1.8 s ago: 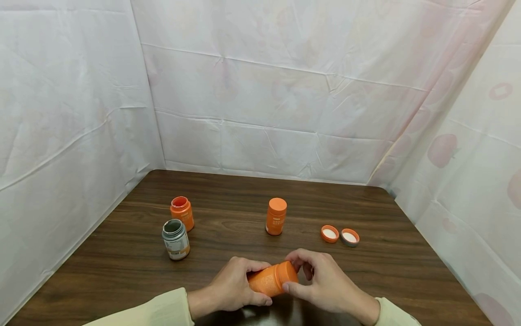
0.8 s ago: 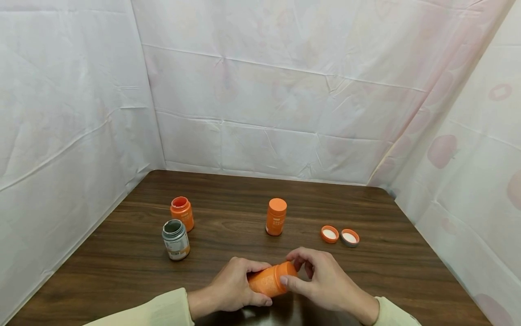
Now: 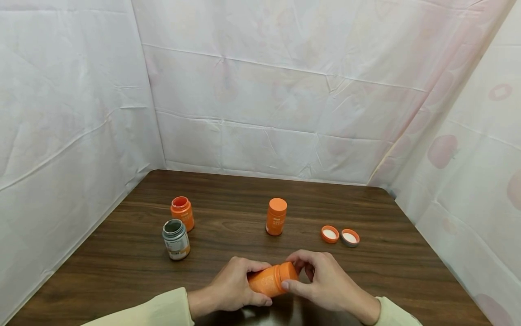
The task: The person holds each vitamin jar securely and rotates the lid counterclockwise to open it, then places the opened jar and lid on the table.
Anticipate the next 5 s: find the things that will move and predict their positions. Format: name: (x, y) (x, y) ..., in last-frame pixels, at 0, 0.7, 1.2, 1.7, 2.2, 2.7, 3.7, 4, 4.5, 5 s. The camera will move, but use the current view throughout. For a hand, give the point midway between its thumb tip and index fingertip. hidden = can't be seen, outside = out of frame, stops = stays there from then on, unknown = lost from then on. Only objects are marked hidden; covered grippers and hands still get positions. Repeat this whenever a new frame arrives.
orange vitamin jar: (264, 282) (265, 279) (265, 277) (264, 276) (262, 271) (260, 266) (249, 244) (244, 235) (239, 228) (235, 222)
orange screw lid: (288, 273) (294, 270) (299, 268) (300, 266) (303, 263) (307, 262) (314, 258) (318, 256) (323, 254) (331, 250)
left hand: (274, 291) (273, 287) (272, 286) (270, 285) (267, 279) (264, 273) (254, 248) (248, 239) (240, 230) (237, 226)
right hand: (282, 279) (288, 276) (294, 275) (297, 270) (299, 267) (304, 266) (316, 263) (319, 261) (324, 259) (332, 254)

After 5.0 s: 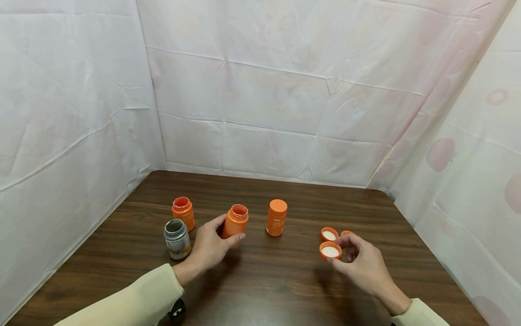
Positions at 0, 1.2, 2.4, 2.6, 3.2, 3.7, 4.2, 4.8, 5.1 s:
orange vitamin jar: (235, 222) (230, 218) (220, 210) stops
orange screw lid: (331, 251) (352, 252) (352, 257) stops
left hand: (237, 226) (231, 223) (220, 214) (219, 214) (216, 214) (215, 216) (215, 206) (228, 198) (236, 200)
right hand: (331, 255) (353, 256) (357, 255) (352, 254) (331, 266) (328, 266) (327, 266) (323, 264) (320, 263)

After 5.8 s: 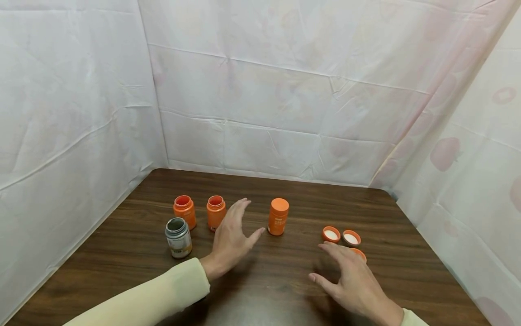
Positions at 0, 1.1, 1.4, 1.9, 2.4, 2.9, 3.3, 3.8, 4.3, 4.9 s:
left hand: (256, 216) (266, 222) (268, 220) (272, 216) (274, 214) (278, 214) (278, 215) (278, 214) (276, 215) (271, 219)
right hand: (313, 263) (306, 271) (306, 271) (304, 272) (302, 277) stops

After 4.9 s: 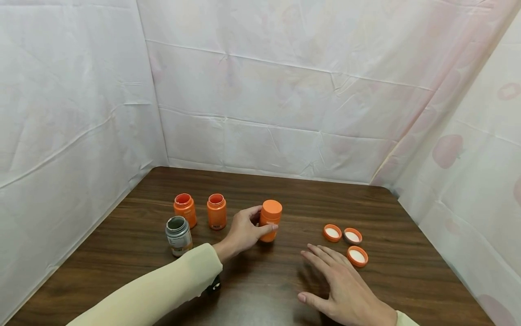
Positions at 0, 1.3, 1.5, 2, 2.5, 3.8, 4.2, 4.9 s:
orange vitamin jar: (269, 224) (264, 241) (264, 244) (265, 250) (265, 258) (271, 266) (274, 269) (274, 270)
orange screw lid: (272, 208) (270, 224) (270, 227) (272, 235) (275, 244) (287, 260) (290, 263) (292, 264)
left hand: (272, 217) (268, 235) (268, 238) (269, 245) (271, 253) (281, 272) (284, 276) (284, 276)
right hand: (300, 275) (297, 276) (296, 277) (296, 277) (295, 276) (294, 269) (294, 268) (287, 266)

